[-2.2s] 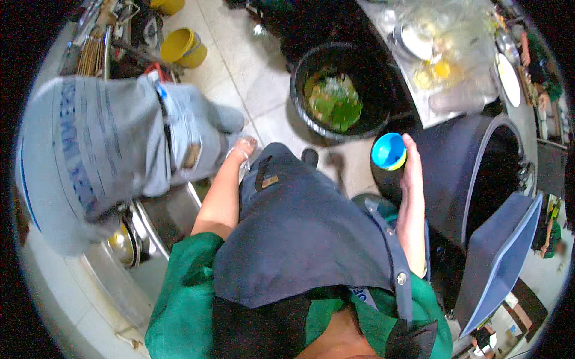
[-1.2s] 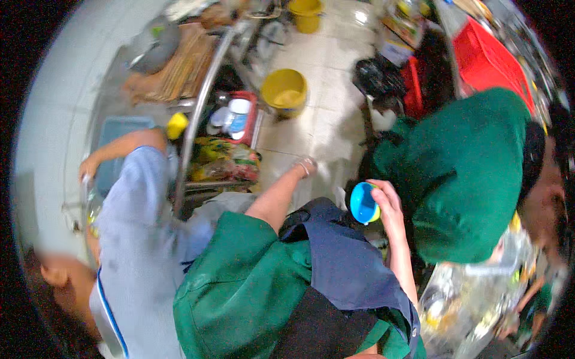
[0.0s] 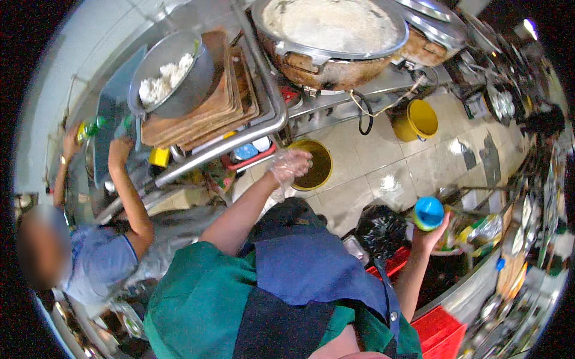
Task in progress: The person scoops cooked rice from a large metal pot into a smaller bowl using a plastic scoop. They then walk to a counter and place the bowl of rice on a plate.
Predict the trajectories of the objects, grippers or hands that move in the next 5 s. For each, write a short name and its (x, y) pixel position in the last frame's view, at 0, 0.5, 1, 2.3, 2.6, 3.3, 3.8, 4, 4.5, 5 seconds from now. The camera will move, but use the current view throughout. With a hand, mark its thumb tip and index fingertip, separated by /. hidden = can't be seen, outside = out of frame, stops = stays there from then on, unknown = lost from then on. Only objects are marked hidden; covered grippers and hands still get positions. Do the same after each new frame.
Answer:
small green and blue plastic scoop cup: (429, 214) (432, 77) (357, 11) (367, 37) (334, 19) (366, 34) (366, 61) (358, 63) (340, 65) (328, 14)
left hand: (308, 161)/(309, 157) (300, 72)/(282, 68) (261, 67)/(276, 71) (255, 72)/(272, 75) (256, 74)/(272, 75) (256, 69)/(272, 71) (258, 70)/(273, 74) (264, 65)/(278, 68) stops
right hand: (449, 215)/(437, 204) (453, 65)/(435, 62) (353, 13)/(355, 8) (356, 41)/(361, 33) (335, 24)/(336, 16) (354, 37)/(361, 29) (352, 59)/(364, 53) (340, 60)/(350, 59) (321, 60)/(330, 68) outside/(310, 9)

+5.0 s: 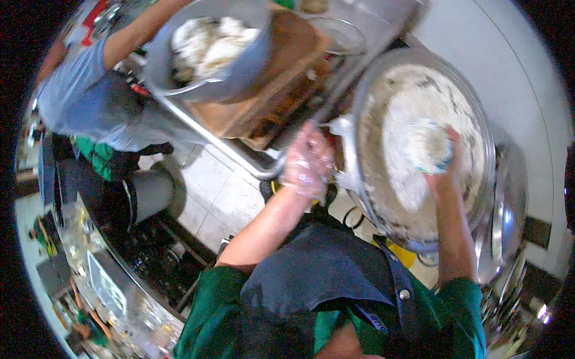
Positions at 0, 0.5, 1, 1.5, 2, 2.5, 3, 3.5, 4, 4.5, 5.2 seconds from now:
small green and blue plastic scoop cup: (429, 148) (198, 28) (459, 144) (407, 171) (435, 134) (436, 174) (433, 172) (438, 179) (406, 214) (391, 217) (407, 208)
left hand: (307, 124)/(311, 140) (316, 126)/(317, 146) (308, 127)/(312, 151) (292, 129)/(302, 144) (295, 127)/(296, 151) (295, 125)/(297, 150) stops
right hand: (452, 129)/(426, 122) (185, 21)/outside (450, 139)/(464, 140) (399, 175)/(413, 167) (437, 140)/(442, 131) (432, 180)/(441, 167) (421, 175)/(436, 166) (431, 182)/(444, 173) (396, 204)/(408, 202) (382, 193)/(392, 197) (399, 189)/(412, 194)

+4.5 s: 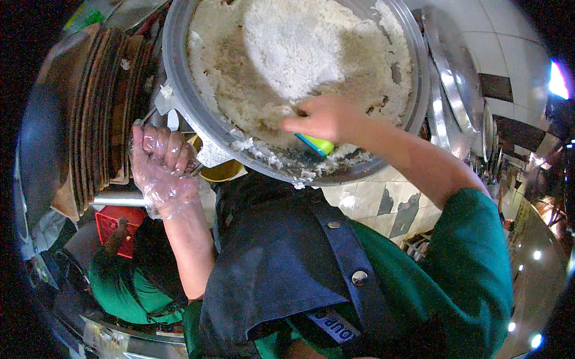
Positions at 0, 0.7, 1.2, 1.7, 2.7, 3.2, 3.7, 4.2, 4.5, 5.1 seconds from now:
small green and blue plastic scoop cup: (316, 143) (332, 120) (313, 131) (302, 85) (293, 129) (244, 34) (248, 100) (281, 129) (315, 101) hidden
left hand: (135, 130)/(149, 150) (135, 128)/(148, 150) (135, 129)/(149, 153) (132, 131)/(147, 153) (138, 131)/(153, 158) (136, 128)/(153, 152) (137, 130)/(155, 154) (138, 125)/(155, 151) (139, 123)/(155, 144) (152, 112)/(168, 131)
right hand: (286, 124)/(306, 119) (309, 106)/(330, 101) (288, 112)/(311, 115) (288, 64)/(278, 73) (275, 103)/(293, 107) (241, 48)/(248, 35) (247, 118)/(247, 97) (263, 113)/(261, 118) (307, 65)/(284, 81) unknown

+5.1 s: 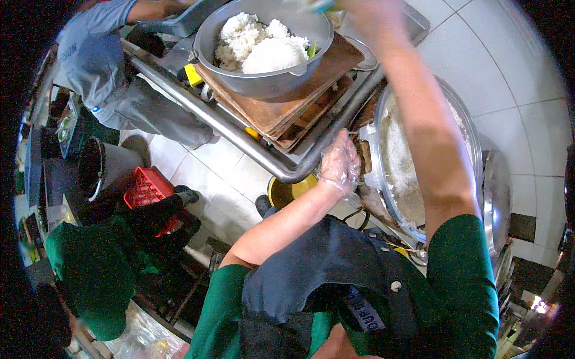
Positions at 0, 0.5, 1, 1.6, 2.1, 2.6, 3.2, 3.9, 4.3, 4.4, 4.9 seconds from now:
small green and blue plastic scoop cup: (322, 5) (456, 102) (403, 125) (425, 120) (417, 192) (428, 166) (436, 164) (387, 201) (403, 154) (402, 130) (379, 127)
left hand: (343, 131)/(346, 149) (342, 131)/(342, 151) (337, 128)/(338, 150) (335, 129)/(337, 149) (335, 128)/(337, 149) (329, 130)/(334, 149) (333, 128)/(335, 150) (337, 127)/(337, 149) (333, 127)/(335, 148) (329, 128)/(333, 148) (334, 126)/(335, 149)
right hand: outside (455, 77)/(454, 74) (398, 132)/(409, 124) (422, 122)/(431, 118) (414, 184)/(422, 176) (421, 170)/(431, 162) (432, 168)/(441, 163) (382, 188)/(392, 190) (409, 136)/(396, 136) (405, 118)/(401, 117) (374, 133)/(378, 115)

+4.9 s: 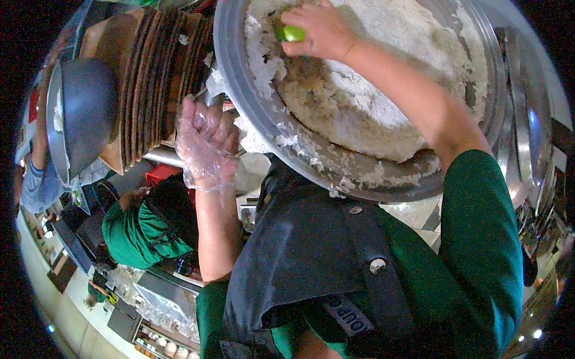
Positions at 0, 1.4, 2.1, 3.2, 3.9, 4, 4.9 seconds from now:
small green and blue plastic scoop cup: (291, 33) (406, 110) (405, 37) (384, 123) (419, 61) (423, 73) (362, 125)
right hand: (283, 47)/(285, 19) (401, 75)/(382, 91) (403, 9)/(401, 12) (371, 90)/(364, 97) (414, 69)/(425, 56) (417, 80)/(427, 68) (339, 107)/(347, 102)

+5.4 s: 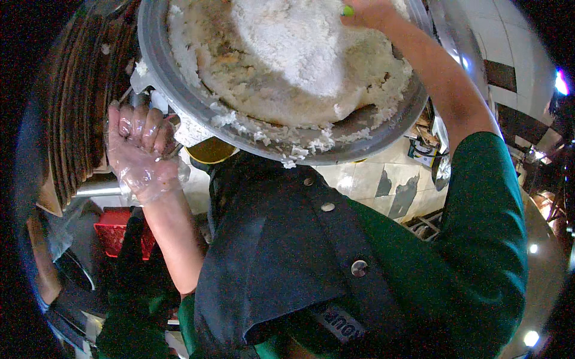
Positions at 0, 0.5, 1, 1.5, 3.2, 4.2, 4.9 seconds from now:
small green and blue plastic scoop cup: (348, 11) (347, 48) (331, 94) (292, 95) hidden hidden outside
left hand: (113, 113)/(126, 133) (111, 109)/(125, 129) (117, 104)/(129, 130) (117, 103)/(128, 131) (131, 94)/(150, 113) (121, 105)/(135, 127) (113, 117)/(133, 136)
right hand: (347, 19)/(358, 9) (340, 53)/(350, 35) (306, 78)/(328, 68) (272, 70)/(291, 75) unknown

